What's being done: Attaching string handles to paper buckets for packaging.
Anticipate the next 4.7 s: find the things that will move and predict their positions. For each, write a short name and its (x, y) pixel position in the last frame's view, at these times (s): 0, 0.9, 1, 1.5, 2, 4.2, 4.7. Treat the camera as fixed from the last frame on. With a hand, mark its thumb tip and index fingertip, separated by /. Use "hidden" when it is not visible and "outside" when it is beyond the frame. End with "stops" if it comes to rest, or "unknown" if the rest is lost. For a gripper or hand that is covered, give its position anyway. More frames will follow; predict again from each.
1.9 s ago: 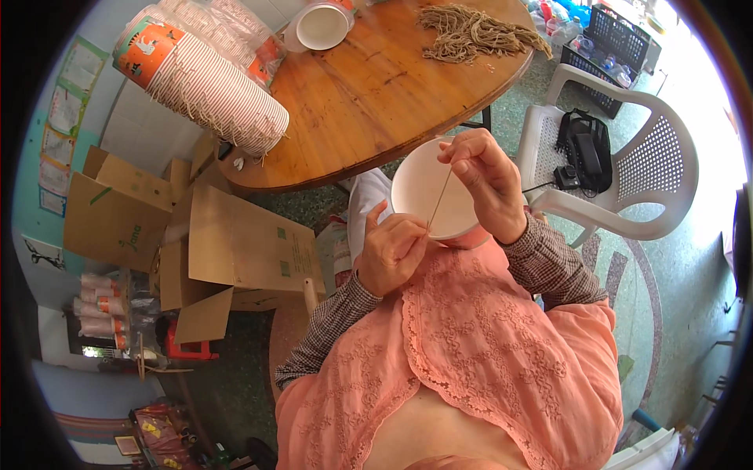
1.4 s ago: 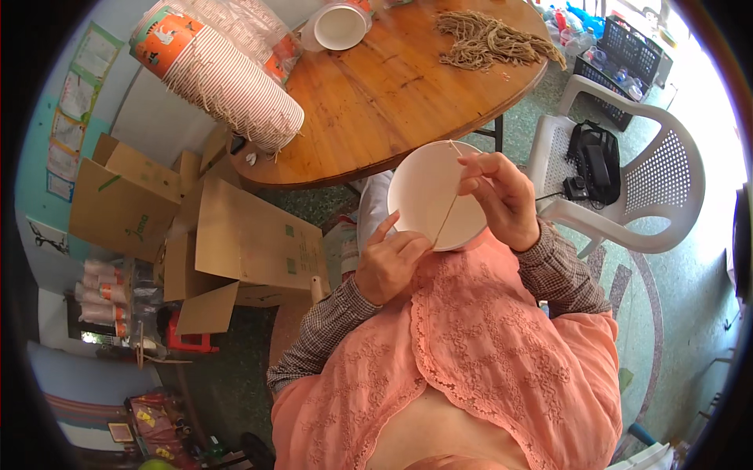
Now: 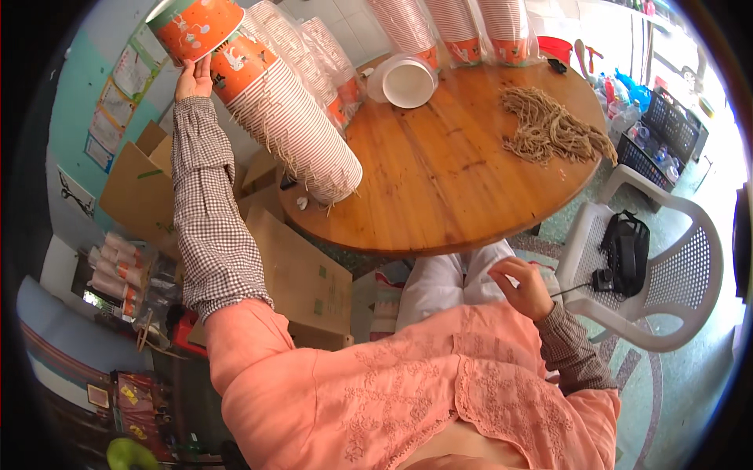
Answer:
orange paper bucket with white inside: (198, 26) (232, 57) (237, 57) stops
left hand: (187, 58)/(189, 52) (194, 45)/(179, 47) (207, 45)/(192, 45) (251, 86)/(223, 75) (410, 149)/(408, 138) (408, 254)/(422, 251) (410, 269)/(423, 269)
right hand: (498, 275)/(497, 272) (465, 262)/(463, 259) (463, 268)/(461, 265) (486, 264)/(484, 265) (457, 141)/(456, 146) (453, 134)/(453, 132) (453, 134)/(453, 133)

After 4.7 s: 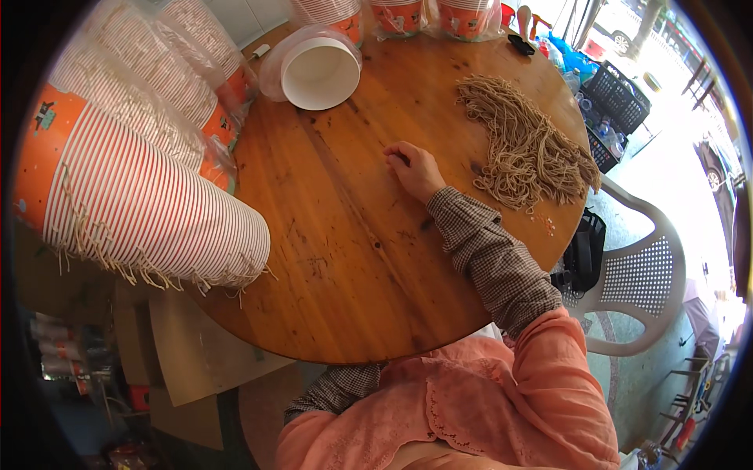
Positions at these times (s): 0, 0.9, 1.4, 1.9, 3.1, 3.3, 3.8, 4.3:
orange paper bucket with white inside: (320, 76) (320, 76) (320, 76) (319, 79) (326, 84) (326, 88) (323, 134) (397, 334)
left hand: (361, 340)/(375, 334) (368, 372)/(377, 366) (364, 373)/(370, 367) (342, 378)/(348, 373) (300, 104)/(289, 107) (299, 110)/(289, 113) (274, 164)/(252, 136) (336, 359)/(313, 311)
right hand: (393, 157)/(391, 154) (393, 161)/(392, 156) (391, 150)/(390, 149) (350, 93)/(363, 92) (364, 90)/(371, 88) (361, 92)/(365, 79) (412, 62)/(399, 68) (489, 197)/(491, 194)

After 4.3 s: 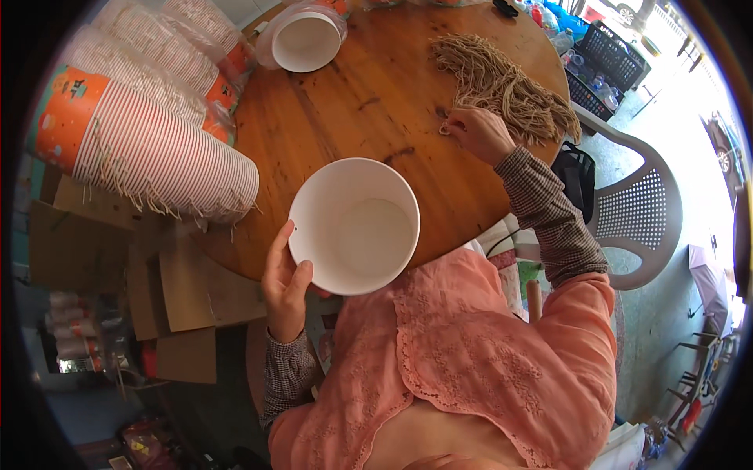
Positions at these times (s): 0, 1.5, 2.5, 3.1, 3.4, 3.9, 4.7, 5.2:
orange paper bucket with white inside: (354, 226) (345, 202) stops
piece of tan string: (445, 128) (456, 151) (458, 171) (458, 169) (460, 172) (422, 209) (441, 208) (446, 214)
left hand: (307, 259)/(291, 219) (400, 251)/(398, 239) (424, 213)/(421, 208) (423, 213)/(414, 212) (419, 212)/(414, 217) (395, 235)/(396, 240) (392, 251)/(388, 248) (391, 251)/(399, 262)
right hand: (454, 127)/(458, 125) (439, 182)/(436, 179) (440, 203)/(437, 196) (442, 207)/(437, 198) (443, 201)/(437, 195) (444, 185)/(433, 170) (407, 261)/(405, 256) (410, 267)/(407, 261)

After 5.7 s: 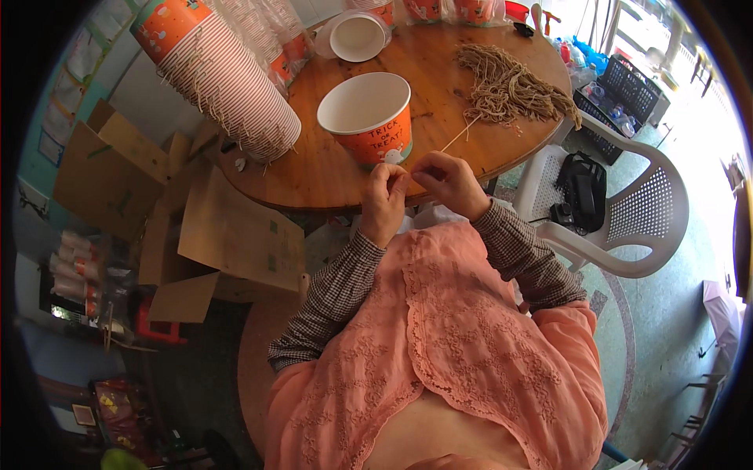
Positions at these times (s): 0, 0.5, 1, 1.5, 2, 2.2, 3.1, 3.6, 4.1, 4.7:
orange paper bucket with white inside: (368, 117) (364, 111) (368, 152) (361, 180) (361, 180) (360, 180) (371, 247) (392, 235) (384, 236) (380, 237)
piece of tan string: (453, 140) (465, 117) (450, 116) (436, 148) (434, 145) (436, 146) (461, 171) (450, 210) (461, 195) (432, 221)
left hand: (407, 174)/(403, 175) (409, 133)/(397, 112) (351, 207)/(349, 194) (369, 220)/(360, 204) (375, 223)/(360, 200) (377, 223)/(363, 201) (415, 247)/(413, 230) (401, 240)/(405, 239) (401, 234)/(405, 223) (404, 214)/(411, 210)
right hand: (418, 176)/(418, 172) (438, 127)/(435, 130) (412, 146)/(411, 141) (376, 208)/(377, 205) (377, 213)/(378, 207) (376, 214)/(378, 208) (423, 246)/(424, 237) (450, 225)/(448, 204) (459, 228)/(448, 214) (443, 235)/(442, 204)

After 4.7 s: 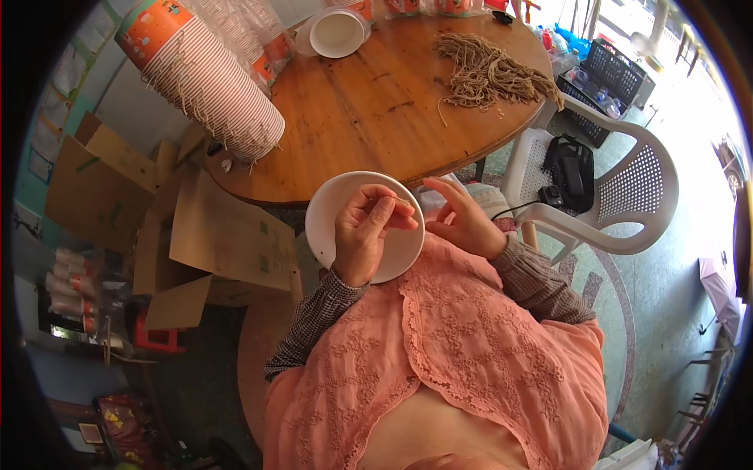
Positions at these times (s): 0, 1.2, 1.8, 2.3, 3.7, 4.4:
piece of tan string: (414, 204) (444, 200) (450, 207) (444, 212) (433, 211) (434, 209)
left hand: (386, 199)/(393, 194) (429, 199)/(438, 204) (439, 209)/(441, 205) (436, 205)/(441, 205) (424, 203)/(429, 201) (423, 204)/(434, 208)
right hand: (429, 219)/(425, 189) (452, 210)/(447, 188) (464, 203)/(465, 199) (458, 223)/(455, 218) (444, 214)/(444, 207) (443, 208)/(443, 203)

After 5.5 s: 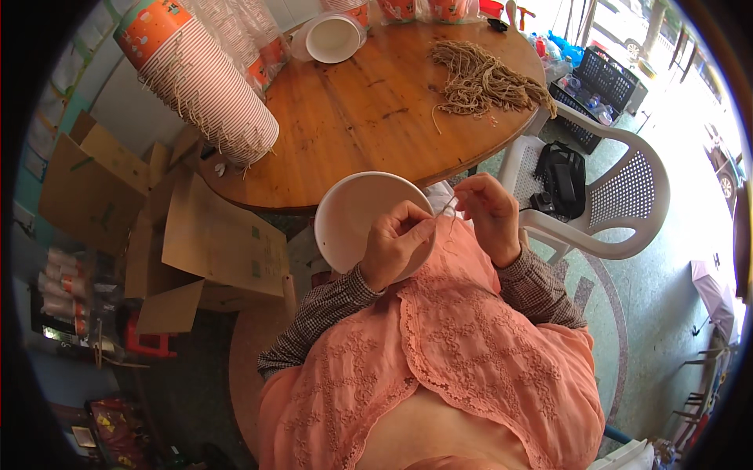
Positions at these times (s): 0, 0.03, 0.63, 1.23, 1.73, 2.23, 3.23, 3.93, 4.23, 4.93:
orange paper bucket with white inside: (373, 224) (373, 224) (370, 222) (377, 226) (397, 230) (393, 228) (405, 224) stops
piece of tan string: (449, 208) (451, 207) (448, 208) (461, 219) (466, 190) (454, 209) (381, 211) (427, 205) (416, 220) (415, 231)
left hand: (432, 222)/(431, 222) (433, 222)/(432, 223) (439, 211)/(442, 195) (428, 218)/(439, 215) (426, 188)/(440, 176) (364, 174)/(365, 170) (348, 207)/(345, 195) (410, 218)/(426, 244) (414, 221)/(398, 230) (408, 227)/(406, 232)
right hand: (462, 194)/(458, 190) (463, 192)/(460, 189) (459, 203)/(457, 197) (484, 206)/(480, 181) (494, 198)/(485, 187) (558, 261)/(546, 260) (588, 168)/(583, 171) (445, 204)/(448, 198) (438, 217)/(433, 214) (427, 234)/(426, 228)

